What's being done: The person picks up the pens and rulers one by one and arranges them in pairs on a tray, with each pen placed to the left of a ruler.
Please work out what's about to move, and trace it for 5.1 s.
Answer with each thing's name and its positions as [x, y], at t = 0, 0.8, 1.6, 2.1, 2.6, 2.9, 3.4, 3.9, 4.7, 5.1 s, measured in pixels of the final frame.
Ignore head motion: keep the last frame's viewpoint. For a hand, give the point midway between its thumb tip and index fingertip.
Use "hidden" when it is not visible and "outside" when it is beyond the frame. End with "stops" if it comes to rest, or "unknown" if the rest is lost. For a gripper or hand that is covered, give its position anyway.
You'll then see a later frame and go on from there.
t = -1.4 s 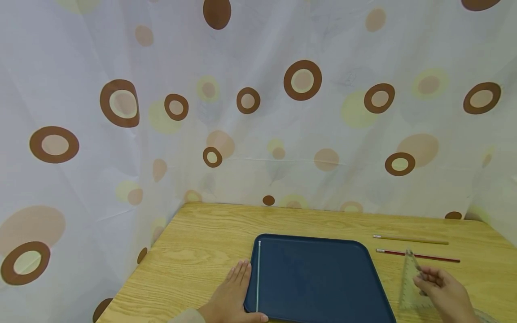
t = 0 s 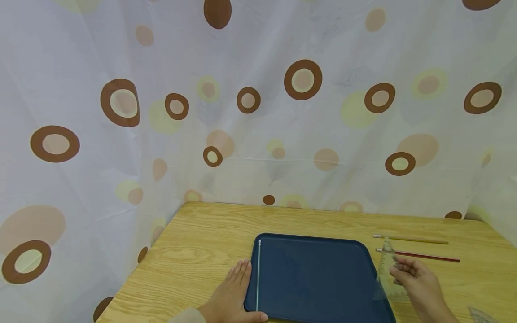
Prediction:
clear triangular ruler: [389, 277] [371, 274] [359, 275] [346, 276] [338, 276] [333, 276] [323, 274] [311, 274] [290, 275] [283, 275]
right hand: [389, 256] [374, 255] [362, 256] [351, 258] [342, 258] [339, 258] [329, 257] [319, 256] [299, 258] [292, 258]

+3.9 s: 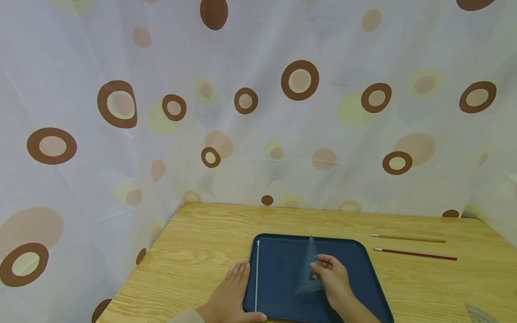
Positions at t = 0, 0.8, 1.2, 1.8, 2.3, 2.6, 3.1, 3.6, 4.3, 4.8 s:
clear triangular ruler: [309, 274] [288, 275] [282, 275] [274, 274] [270, 277] [270, 277] [269, 279] stops
right hand: [317, 256] [297, 258] [291, 258] [283, 258] [280, 260] [281, 260] [279, 263] [279, 266] [279, 267] [281, 261]

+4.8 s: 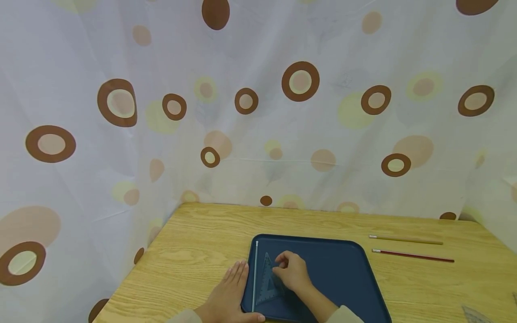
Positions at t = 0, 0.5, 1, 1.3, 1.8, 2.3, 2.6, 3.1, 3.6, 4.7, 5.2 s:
right hand: [280, 262] [286, 260] [288, 259] [291, 258] [299, 258] [310, 258] [315, 259] [323, 258] [334, 258] [352, 255] [361, 256]

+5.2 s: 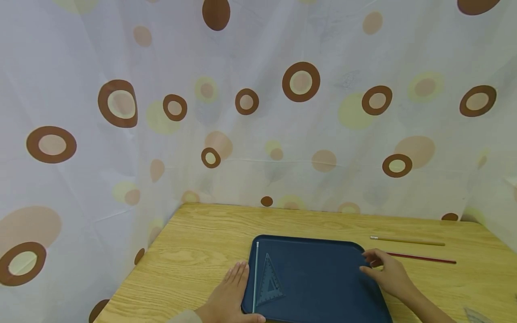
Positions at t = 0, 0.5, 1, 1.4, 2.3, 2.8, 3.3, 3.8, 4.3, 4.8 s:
right hand: [362, 257] [372, 255] [382, 254] [387, 252] [396, 248] [404, 249] [409, 248] [413, 249] [415, 250] [414, 254]

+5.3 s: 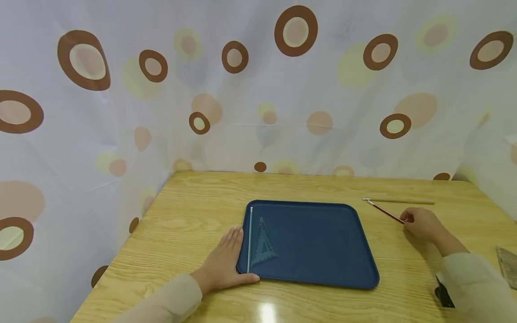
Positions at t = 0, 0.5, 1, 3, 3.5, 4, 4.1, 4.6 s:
red pencil: [404, 223] [404, 226] [403, 229] hidden hidden [374, 229] [373, 228] [360, 225]

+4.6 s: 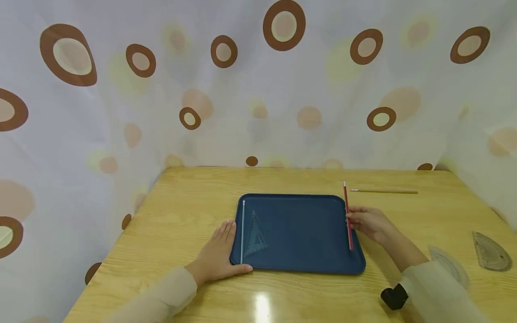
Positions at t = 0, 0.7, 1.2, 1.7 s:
red pencil: [348, 215] [326, 219] [313, 221] [302, 226]
right hand: [347, 210] [328, 214] [317, 215] [305, 219]

